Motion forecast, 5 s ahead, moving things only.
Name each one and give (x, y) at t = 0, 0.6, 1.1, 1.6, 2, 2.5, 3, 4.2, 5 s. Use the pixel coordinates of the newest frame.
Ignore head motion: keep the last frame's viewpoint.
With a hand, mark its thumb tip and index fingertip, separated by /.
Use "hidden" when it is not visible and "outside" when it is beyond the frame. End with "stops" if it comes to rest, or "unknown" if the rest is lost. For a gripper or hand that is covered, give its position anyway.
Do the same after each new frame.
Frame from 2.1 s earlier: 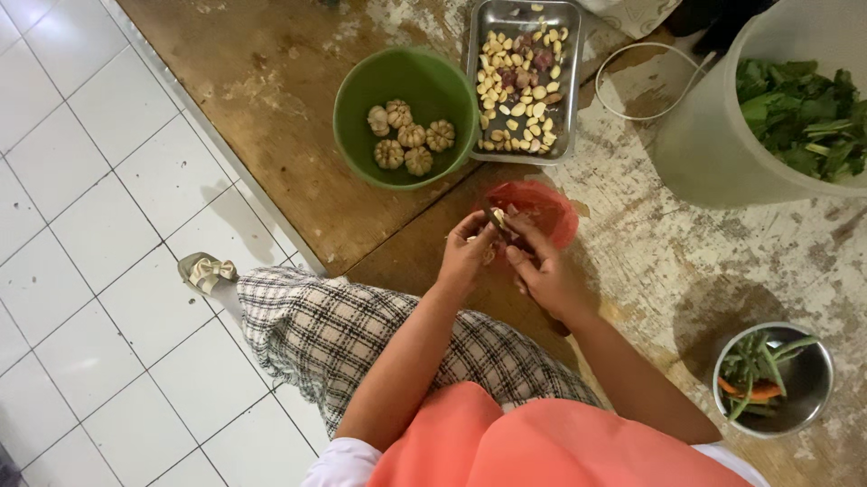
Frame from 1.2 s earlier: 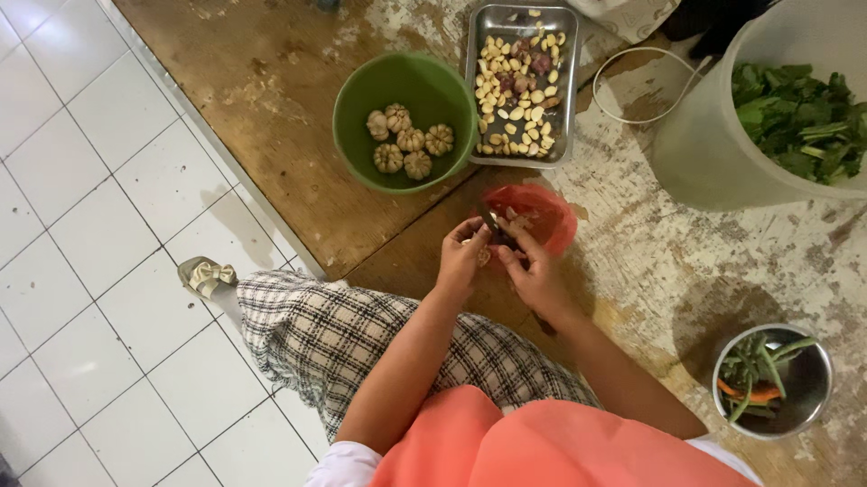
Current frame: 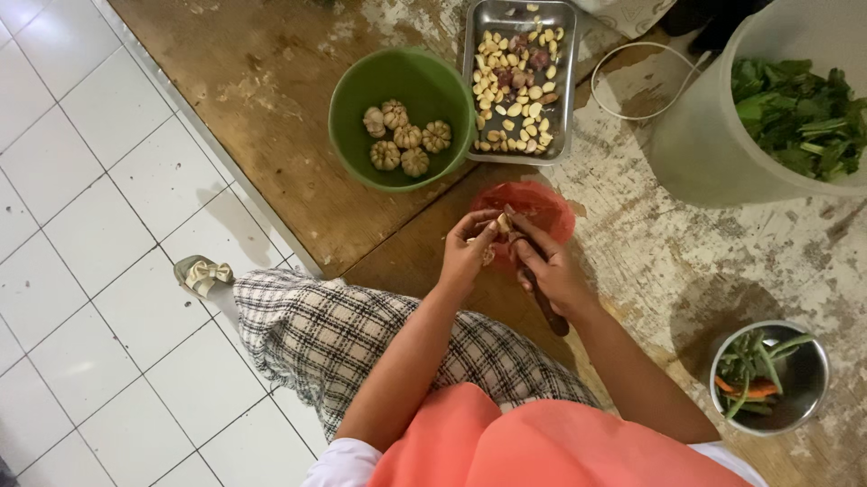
knife with brown wooden handle: (530, 273) (531, 261) (533, 264) (536, 261) (544, 255) (534, 264) (528, 258) (555, 229) (520, 229)
partial garlic bulb: (486, 253) (474, 235) (480, 237) (480, 237) (469, 232) hidden hidden hidden (494, 245)
left hand: (496, 225)/(498, 216) (502, 225)/(504, 217) (504, 231)/(504, 221) (508, 228)/(509, 216) (495, 221)/(496, 212) (493, 221)/(495, 216) (493, 224)/(494, 218) (510, 231)/(510, 229) (493, 219)/(502, 203)
right hand: (519, 243)/(510, 218) (532, 241)/(516, 223) (519, 248)/(515, 220) (532, 237)/(519, 232) (537, 230)/(539, 209) (518, 246)/(514, 217) (514, 247)/(508, 224) (519, 235)/(526, 224) (506, 240)/(504, 223)

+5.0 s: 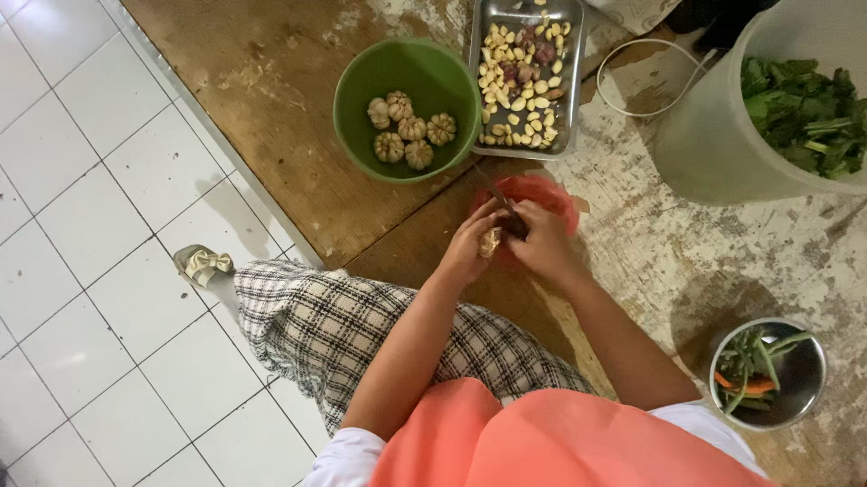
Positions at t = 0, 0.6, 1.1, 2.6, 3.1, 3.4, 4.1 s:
knife with brown wooden handle: (518, 223) (547, 217) (549, 217) (545, 243) (532, 246) (527, 259) (527, 250)
partial garlic bulb: (490, 241) (490, 250) hidden (477, 226) hidden hidden hidden
left hand: (490, 214)/(499, 198) (504, 222)/(506, 208) (506, 218)/(508, 214) (505, 216)/(504, 208) (500, 218)/(498, 213) stops
right hand: (504, 234)/(501, 217) (516, 217)/(516, 215) (516, 217)/(516, 221) (531, 218)/(525, 196) (517, 236)/(510, 215) (513, 226)/(507, 218) (527, 224)/(513, 227)

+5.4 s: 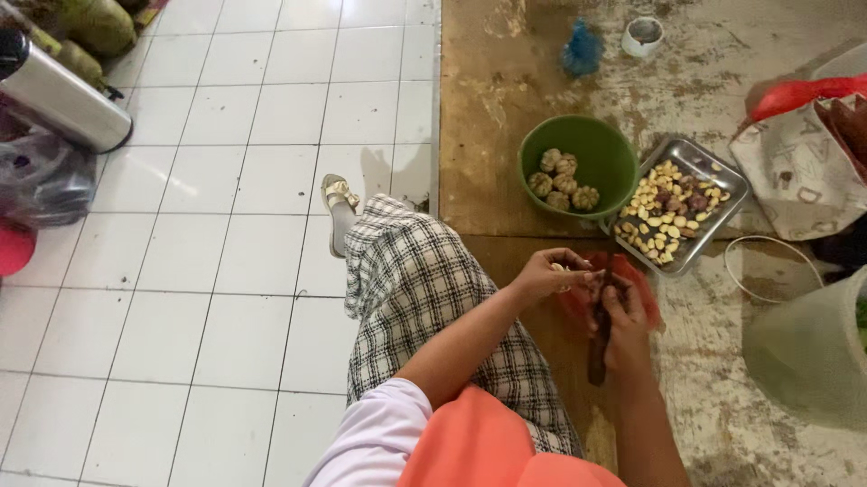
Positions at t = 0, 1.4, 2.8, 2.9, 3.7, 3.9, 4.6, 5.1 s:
knife with brown wooden handle: (601, 311) (611, 296) (640, 281) (634, 280) (759, 225) (722, 248) (639, 314) (595, 277)
red plastic bag of peels: (612, 292) (612, 292) (612, 292) (612, 292) (614, 280) (615, 279) (580, 272) (562, 275)
partial garlic bulb: (558, 268) (569, 263) hidden hidden (560, 261) (561, 264) (572, 273) (566, 250)
left hand: (588, 272)/(586, 269) (598, 264)/(600, 262) (595, 266)/(593, 263) (591, 266)/(592, 262) (576, 236)/(578, 239) (581, 240)/(581, 242) (590, 247)/(586, 254) (550, 221)/(576, 226)
right hand: (611, 284)/(604, 275) (611, 282)/(610, 267) (605, 272)/(622, 267) (598, 271)/(606, 268) (715, 215)/(725, 215) (688, 236)/(695, 239) (617, 290)/(634, 283) (567, 262)/(579, 250)

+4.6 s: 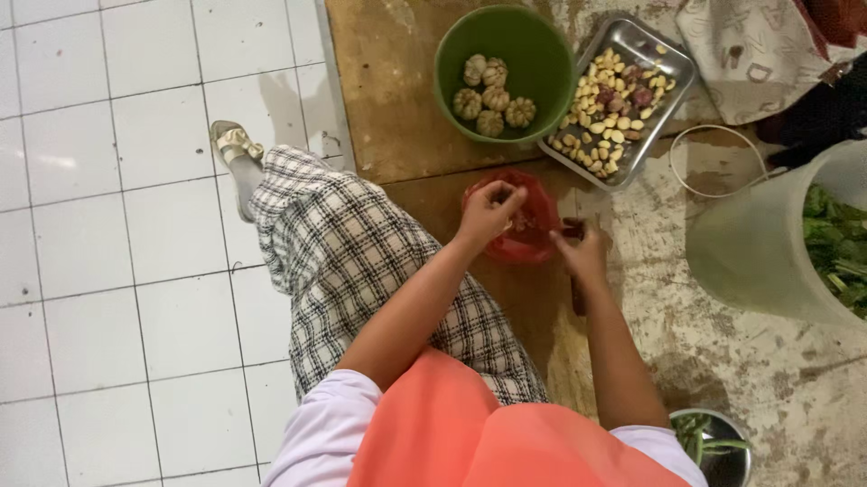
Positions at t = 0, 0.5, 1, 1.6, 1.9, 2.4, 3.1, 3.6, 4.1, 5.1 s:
knife with brown wooden handle: (574, 252) (529, 226) (517, 224) (514, 218) (513, 213) (545, 214) (511, 235) (511, 219) (514, 243) (519, 249)
red plastic bag of peels: (515, 218) (496, 230) stops
partial garlic bulb: (507, 222) (497, 200) (498, 204) (495, 207) (493, 208) (491, 210) hidden hidden hidden (484, 204)
garlic clove: hidden hidden hidden hidden hidden (523, 209) (501, 198) (498, 194) (509, 192) (513, 199)
left hand: (522, 192)/(519, 199) (477, 169)/(506, 170) (499, 183)/(511, 182) (502, 192)/(502, 205) (503, 192)/(499, 204) (491, 182)/(498, 192) (497, 187)/(496, 190) (500, 186)/(502, 191) (502, 191)/(504, 193) (506, 200)/(510, 201)
right hand: (553, 231)/(568, 221) (499, 214)/(511, 199) (494, 213)/(501, 207) (499, 216)/(505, 212) (499, 212)/(505, 214) (531, 198)/(529, 198) (507, 224)/(510, 192) (506, 220)/(512, 189) (510, 215)/(507, 199) (519, 216)/(513, 213)

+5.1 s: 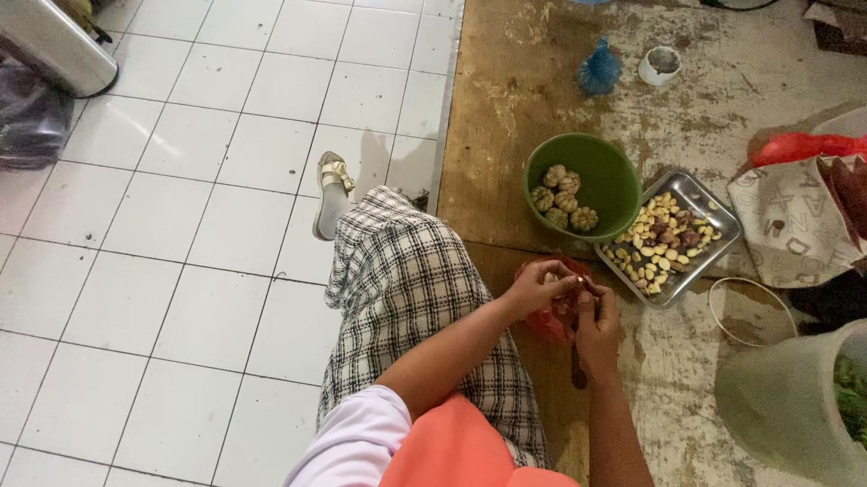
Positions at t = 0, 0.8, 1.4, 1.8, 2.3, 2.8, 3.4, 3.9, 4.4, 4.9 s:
knife with brown wooden handle: (580, 325) (603, 313) (612, 334) (602, 322) (592, 322) (593, 320) (586, 327) (591, 319) stops
partial garlic bulb: (551, 277) (564, 293) (557, 268) (558, 266) (557, 273) (556, 278) (554, 281) stops
left hand: (574, 279)/(576, 281) (577, 280)/(589, 286) (581, 273)/(583, 269) (582, 273)/(585, 261) (579, 278)/(583, 271) (582, 284)/(586, 278) (580, 285)/(580, 284) (581, 290)/(584, 284) stops
right hand: (588, 294)/(580, 291) (621, 296)/(594, 289) (616, 294)/(609, 292) (608, 291)/(599, 272) (594, 293)/(592, 273) (599, 296)/(591, 282) (589, 298)/(584, 285) (601, 299)/(588, 298) (602, 304)/(589, 302) (605, 303)/(593, 295)

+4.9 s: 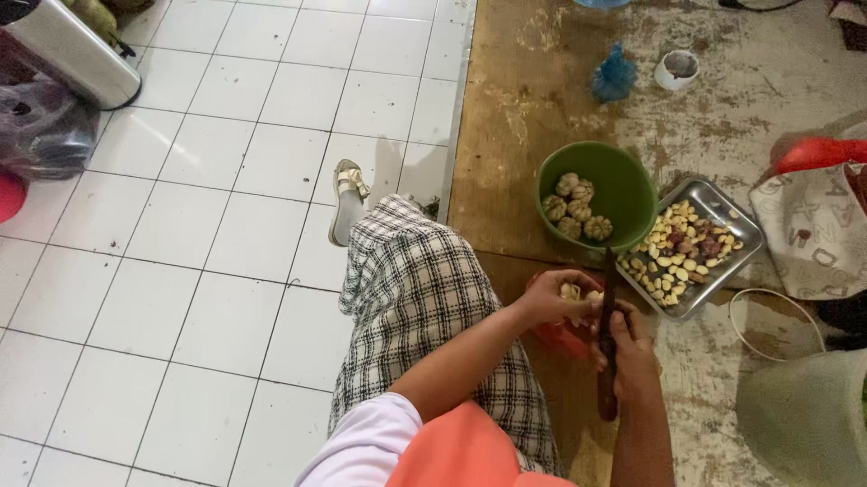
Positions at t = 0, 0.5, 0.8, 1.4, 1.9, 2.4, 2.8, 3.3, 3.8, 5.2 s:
knife with brown wooden handle: (608, 333) (616, 331) (618, 350) (632, 304) (693, 309) (615, 300) (641, 299) (646, 307) (612, 315) (596, 332)
partial garlic bulb: (570, 291) (568, 289) (568, 282) (563, 301) (581, 294) (587, 282) (575, 285) (567, 278) (564, 282) (559, 284)
garlic clove: hidden hidden hidden hidden hidden hidden (607, 289) (600, 278) (588, 286) (590, 293)
left hand: (592, 304)/(594, 292) (594, 298)/(599, 287) (589, 284)/(597, 273) (590, 294)/(584, 304) (570, 260)/(598, 270) (590, 282)/(602, 279) (577, 270)/(587, 271) (591, 279)/(596, 279) (586, 284)/(586, 285) (585, 290)/(585, 293)
right hand: (617, 312)/(605, 303) (627, 310)/(613, 306) (624, 314)/(611, 317) (598, 300)/(601, 300) (663, 275)/(680, 270) (594, 291)/(600, 289) (614, 286)/(608, 288) (625, 291)/(622, 279) (606, 308)/(607, 282) (602, 301)/(595, 303)

